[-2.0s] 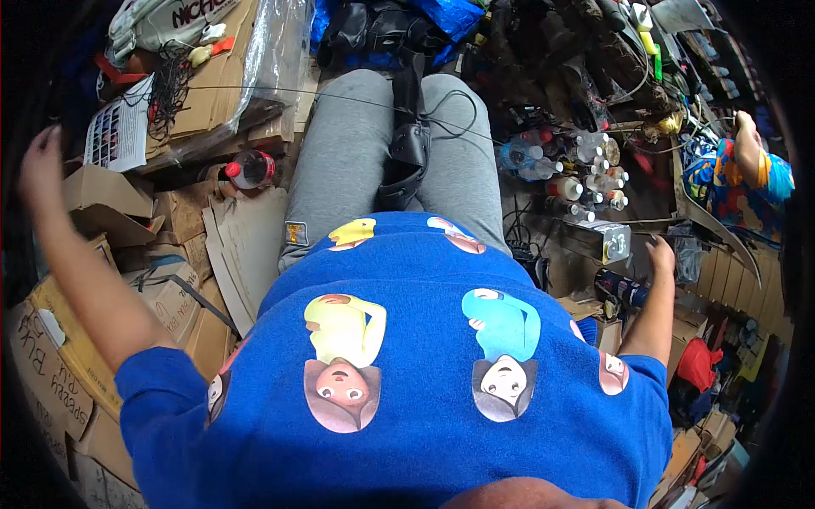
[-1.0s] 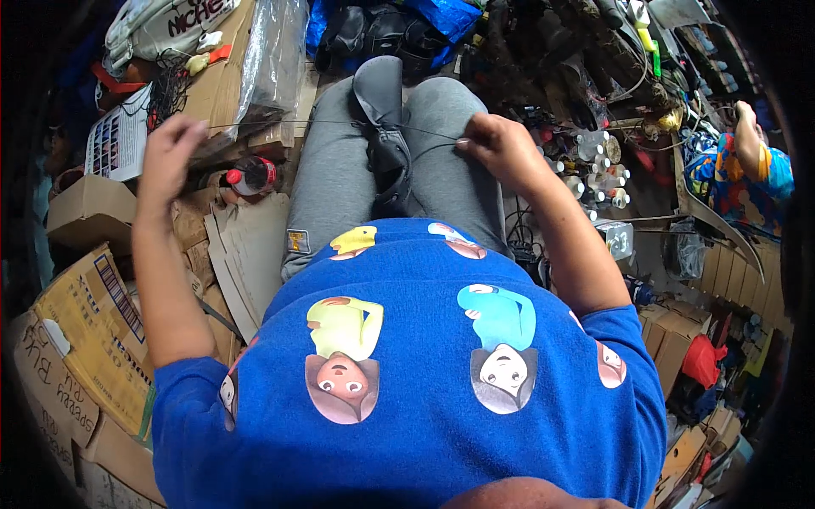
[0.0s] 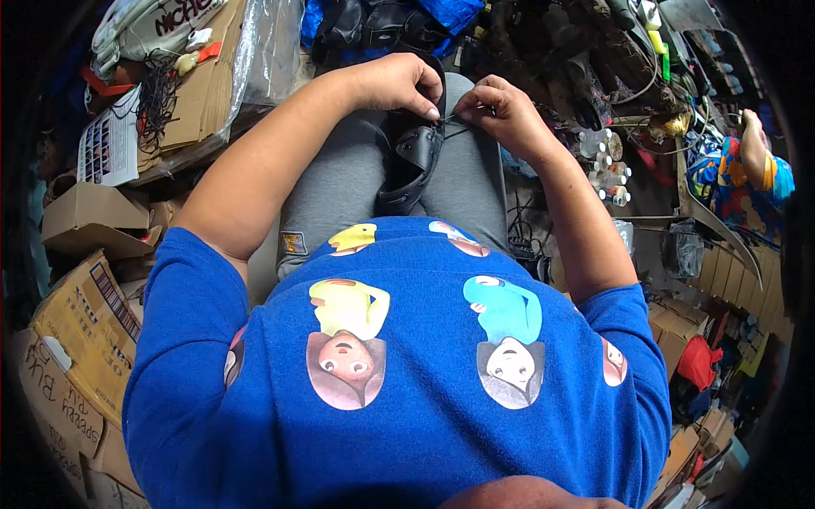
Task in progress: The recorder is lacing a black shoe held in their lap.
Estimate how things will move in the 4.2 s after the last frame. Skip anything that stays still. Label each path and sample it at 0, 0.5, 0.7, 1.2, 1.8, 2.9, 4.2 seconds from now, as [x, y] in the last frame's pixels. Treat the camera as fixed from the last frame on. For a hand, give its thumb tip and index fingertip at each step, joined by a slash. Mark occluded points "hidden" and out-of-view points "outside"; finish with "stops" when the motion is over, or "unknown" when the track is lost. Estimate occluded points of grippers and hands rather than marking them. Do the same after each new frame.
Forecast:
black leather shoe: [414, 143] [416, 143] [415, 144] [412, 142] [415, 136] [418, 101] [434, 110]
long black lace: [451, 120] [446, 122] [444, 123] [436, 116] [438, 120] [471, 130] [471, 130]
left hand: [434, 122]/[428, 109] [429, 119]/[439, 112] [426, 122]/[439, 114] [424, 113]/[437, 103] [314, 81]/[322, 76] [433, 177]/[405, 126] [426, 173]/[414, 158]
right hand: [469, 114]/[463, 108] [463, 129]/[454, 121] [465, 136]/[452, 130] [456, 126]/[451, 123] [489, 106]/[489, 104] [429, 92]/[425, 52] [449, 103]/[470, 105]

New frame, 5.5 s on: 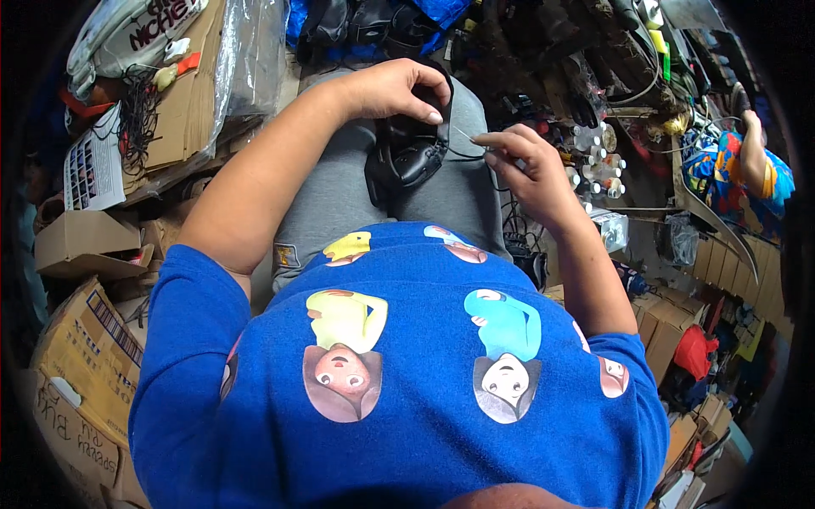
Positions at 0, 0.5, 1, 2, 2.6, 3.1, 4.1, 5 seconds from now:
long black lace: [463, 153] [456, 146] [452, 137] [433, 127] [432, 135] stops
left hand: [440, 124]/[440, 110] [432, 126]/[445, 119] [432, 131]/[449, 117] [399, 125]/[396, 119] [361, 131]/[380, 126] [398, 129]/[416, 126] [410, 124]/[426, 118] [419, 133]/[411, 123]
right hand: [488, 159]/[489, 156] [485, 156]/[466, 140] [483, 149]/[458, 134] [439, 113]/[455, 84] [460, 150]/[451, 136] [477, 141]/[450, 131] [459, 139]/[443, 128] [446, 137]/[450, 130]

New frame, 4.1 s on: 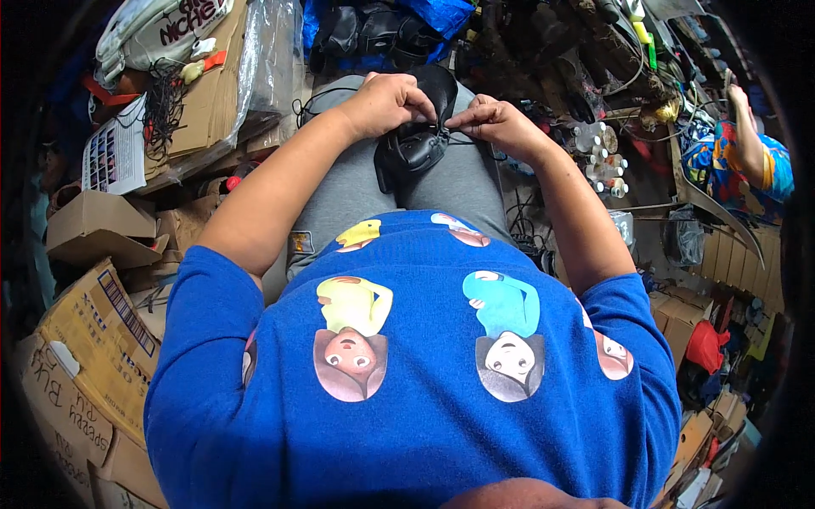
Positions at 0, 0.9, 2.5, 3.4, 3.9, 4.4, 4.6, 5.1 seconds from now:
long black lace: [446, 130] [444, 132] [448, 132] [454, 136] [457, 134] [466, 129] [460, 128] [455, 128]
left hand: [416, 121]/[432, 116] [425, 129]/[418, 120] [270, 83]/[269, 88] [321, 115]/[354, 92] [272, 108]/[272, 104] [442, 132]/[434, 114] [441, 127]/[435, 120] [441, 124]/[439, 118]
right hand: [463, 134]/[447, 124] [450, 132]/[453, 126] [526, 108]/[521, 106] [507, 163]/[506, 129] [552, 152]/[553, 150] [472, 124]/[469, 119] [467, 128]/[461, 121] [466, 131]/[457, 122]

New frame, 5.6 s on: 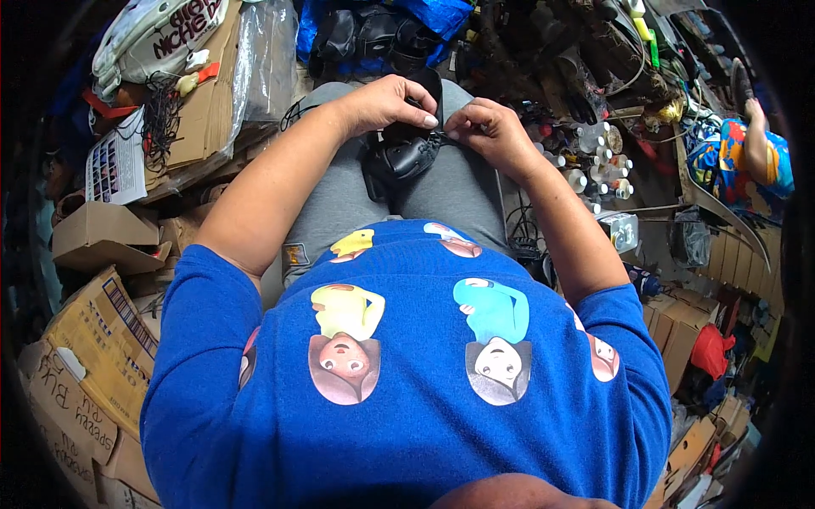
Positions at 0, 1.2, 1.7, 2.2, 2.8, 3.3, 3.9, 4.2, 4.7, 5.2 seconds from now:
black leather shoe: [405, 140] [405, 133] [405, 133] [405, 133] [405, 133] [405, 133] [405, 133] [405, 133] [409, 109] [412, 123]
left hand: [434, 126]/[434, 121] [396, 123]/[403, 96] [293, 58]/[314, 72] [290, 70]/[302, 86] [301, 126]/[300, 108] [246, 130]/[250, 106] [262, 127]/[263, 105] [269, 123]/[266, 104] [421, 181]/[413, 150] [420, 180]/[400, 167]
right hand: [458, 135]/[450, 128] [461, 130]/[459, 125] [529, 93]/[517, 107] [541, 143]/[534, 153] outside outside [400, 484]/[354, 445] [528, 494]/outside [444, 108]/[439, 76] [437, 111]/[449, 103]

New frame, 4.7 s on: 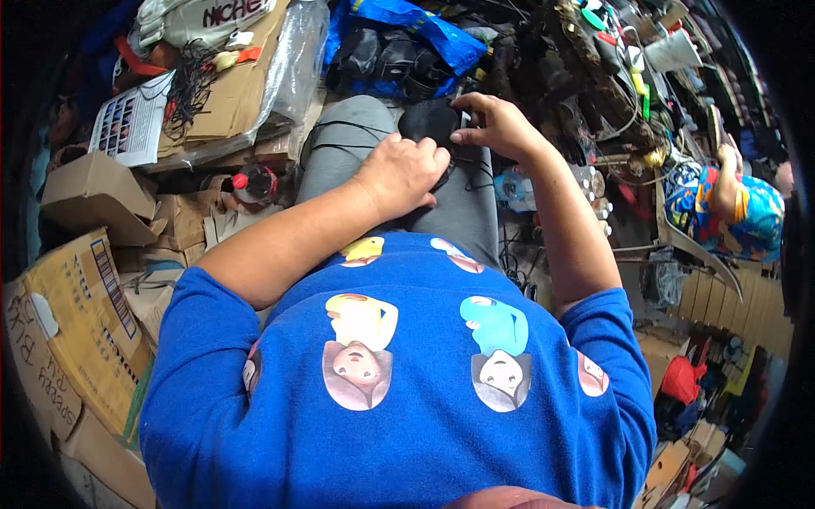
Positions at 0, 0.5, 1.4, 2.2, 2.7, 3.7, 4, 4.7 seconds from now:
black leather shoe: [430, 130] [431, 143] [422, 162] [426, 159] stops
long black lace: [469, 160] [469, 160] [467, 164] [464, 164] [461, 158] [450, 159] stops
left hand: [431, 198]/[429, 167] [430, 196]/[413, 182] [452, 145]/[452, 119] [442, 145]/[457, 143] [448, 149]/[461, 145] [412, 156]/[418, 153] [413, 164]/[423, 159] [415, 151]/[427, 151]
right hand: [459, 135]/[459, 105] [452, 136]/[463, 131] [500, 179]/[503, 182] [490, 175]/[474, 162] [488, 171]/[470, 158] [482, 175]/[462, 158] [484, 176]/[463, 161] [490, 168]/[463, 156]

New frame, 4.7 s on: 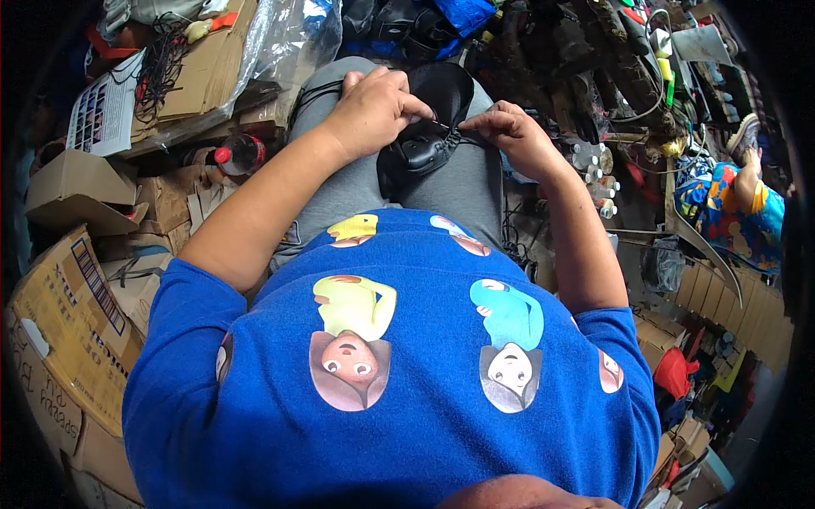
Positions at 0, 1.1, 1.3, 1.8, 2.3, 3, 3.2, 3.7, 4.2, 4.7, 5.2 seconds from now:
left hand: [411, 119]/[425, 119] [407, 125]/[423, 122] [406, 124]/[423, 123] [413, 127]/[426, 122] [427, 130]/[429, 121] [415, 126]/[412, 121] [426, 120]/[429, 119] [427, 124]/[428, 120] [313, 97]/[321, 95] [249, 78]/[253, 64] [297, 80]/[308, 48]
right hand: [495, 140]/[465, 126] [486, 145]/[463, 129] [482, 144]/[461, 127] [474, 142]/[461, 126] [469, 140]/[460, 125] [474, 134]/[479, 130] [486, 151]/[490, 147] [502, 115]/[507, 107] [529, 132]/[530, 131] [541, 164]/[540, 148] [554, 177]/[559, 151]

